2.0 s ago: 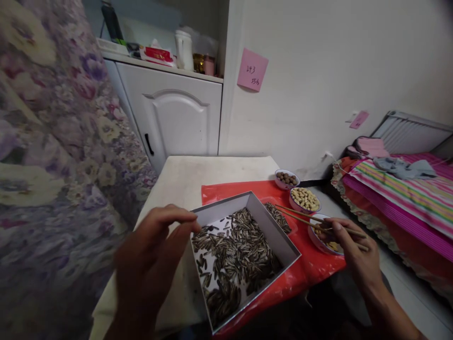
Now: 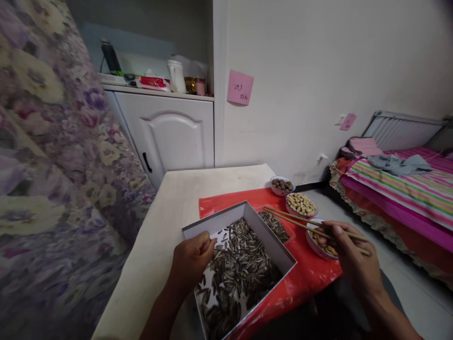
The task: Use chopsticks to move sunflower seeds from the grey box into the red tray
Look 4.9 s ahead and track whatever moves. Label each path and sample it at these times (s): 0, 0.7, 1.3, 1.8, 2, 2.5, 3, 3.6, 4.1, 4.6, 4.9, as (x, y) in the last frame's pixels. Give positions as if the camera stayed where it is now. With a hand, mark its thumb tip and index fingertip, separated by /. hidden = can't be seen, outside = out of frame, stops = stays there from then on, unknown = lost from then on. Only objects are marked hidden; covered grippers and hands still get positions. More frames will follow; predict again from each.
pair of wooden chopsticks: (316, 228) (274, 246) (299, 235) (315, 223) (314, 229) (284, 249) (284, 249) (313, 226) (288, 245) (291, 243) (288, 244)
right hand: (331, 229)/(323, 224) (279, 243)/(273, 245) (317, 230)/(308, 230) (332, 225)/(325, 222) (328, 229)/(319, 226) (292, 242)/(287, 244) (291, 242)/(284, 244) (327, 227)/(321, 224) (294, 243)/(288, 243) (299, 240)/(292, 242) (291, 242)/(284, 240)

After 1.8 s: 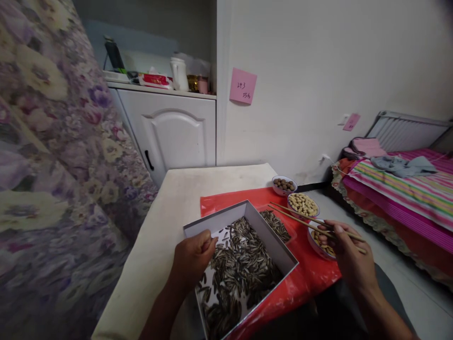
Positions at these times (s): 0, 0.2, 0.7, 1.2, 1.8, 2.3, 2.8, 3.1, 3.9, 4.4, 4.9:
pair of wooden chopsticks: (317, 224) (316, 230) (286, 249) (285, 249) (315, 226) (290, 245) (292, 243) (289, 245) (315, 228) (311, 235) (305, 250)
right hand: (334, 226)/(327, 222) (330, 229)/(321, 226) (294, 242)/(288, 245) (292, 243)/(285, 244) (330, 228)/(323, 224) (295, 243)/(289, 243) (301, 240)/(293, 242) (292, 242)/(285, 240) (331, 232)/(323, 227) (325, 233)/(316, 231) (305, 239)/(300, 251)

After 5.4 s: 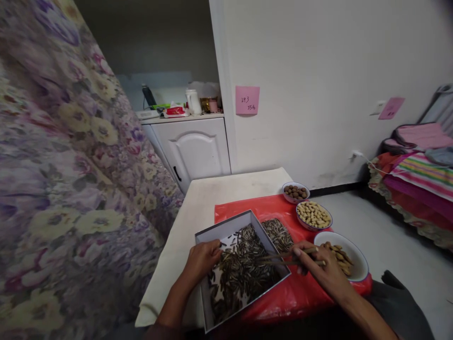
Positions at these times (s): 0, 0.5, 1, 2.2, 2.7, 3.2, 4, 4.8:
pair of wooden chopsticks: (292, 259) (315, 244) (333, 243) (289, 263) (290, 264) (290, 264) (315, 252) (284, 268)
right hand: (294, 250)/(292, 260) (329, 235)/(322, 239) (345, 237)/(337, 240) (290, 258)/(289, 266) (291, 257)/(291, 268) (292, 258)/(292, 269) (331, 245)/(324, 248) (291, 258)/(286, 264)

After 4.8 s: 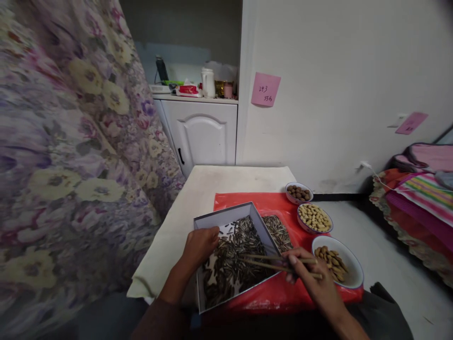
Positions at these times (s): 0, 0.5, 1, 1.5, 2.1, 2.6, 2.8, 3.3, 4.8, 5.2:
pair of wooden chopsticks: (282, 263) (272, 266) (268, 265) (280, 259) (340, 252) (271, 267) (259, 267) (274, 262) (266, 266) (262, 264)
right hand: (290, 255)/(283, 260) (274, 260)/(272, 268) (271, 262)/(266, 269) (292, 254)/(285, 256) (353, 254)/(346, 251) (276, 259)/(270, 263) (265, 261)/(260, 266) (281, 257)/(275, 260) (269, 262)/(262, 263) (265, 262)/(258, 261)

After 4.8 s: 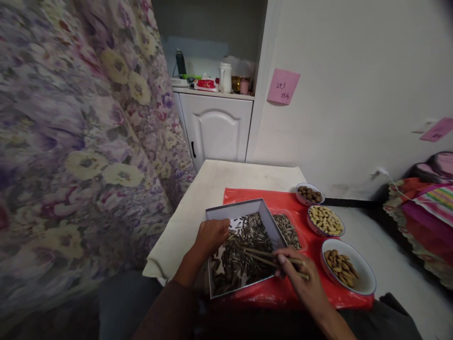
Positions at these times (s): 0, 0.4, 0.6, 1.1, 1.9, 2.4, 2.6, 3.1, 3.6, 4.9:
pair of wooden chopsticks: (276, 260) (272, 258) (271, 256) (272, 257) (346, 255) (289, 261) (288, 261) (323, 257) (283, 256) (358, 256)
right hand: (279, 256)/(272, 257) (275, 255)/(268, 255) (275, 254)/(269, 254) (275, 252)/(270, 254) (358, 255)/(349, 252) (294, 256)/(287, 258) (293, 256)/(287, 259) (335, 254)/(326, 254) (287, 253)/(282, 253) (377, 259)/(368, 255)

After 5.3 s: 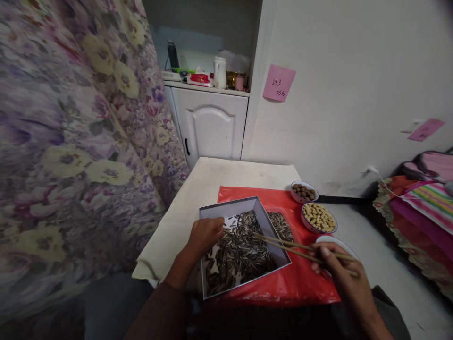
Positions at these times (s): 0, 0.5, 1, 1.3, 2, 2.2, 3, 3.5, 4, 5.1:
pair of wooden chopsticks: (306, 250) (278, 251) (313, 248) (347, 253) (283, 256) (282, 255) (334, 252) (269, 273) (281, 243) (285, 251)
right hand: (321, 248)/(313, 247) (281, 248)/(275, 249) (329, 246)/(320, 246) (363, 254)/(355, 251) (287, 252)/(281, 252) (288, 250)/(282, 252) (339, 252)/(331, 247) (282, 259)/(273, 264) (290, 242)/(284, 241) (288, 247)/(283, 246)

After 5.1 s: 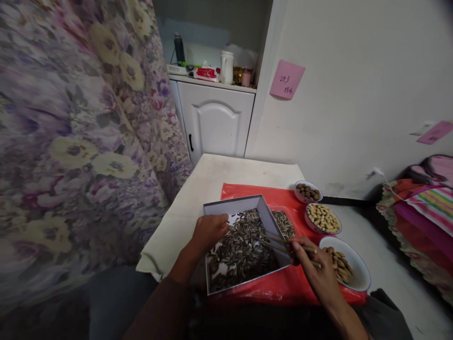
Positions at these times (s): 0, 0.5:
pair of wooden chopsticks: (289, 249) (298, 247)
right hand: (293, 245)/(287, 245) (308, 244)/(301, 245)

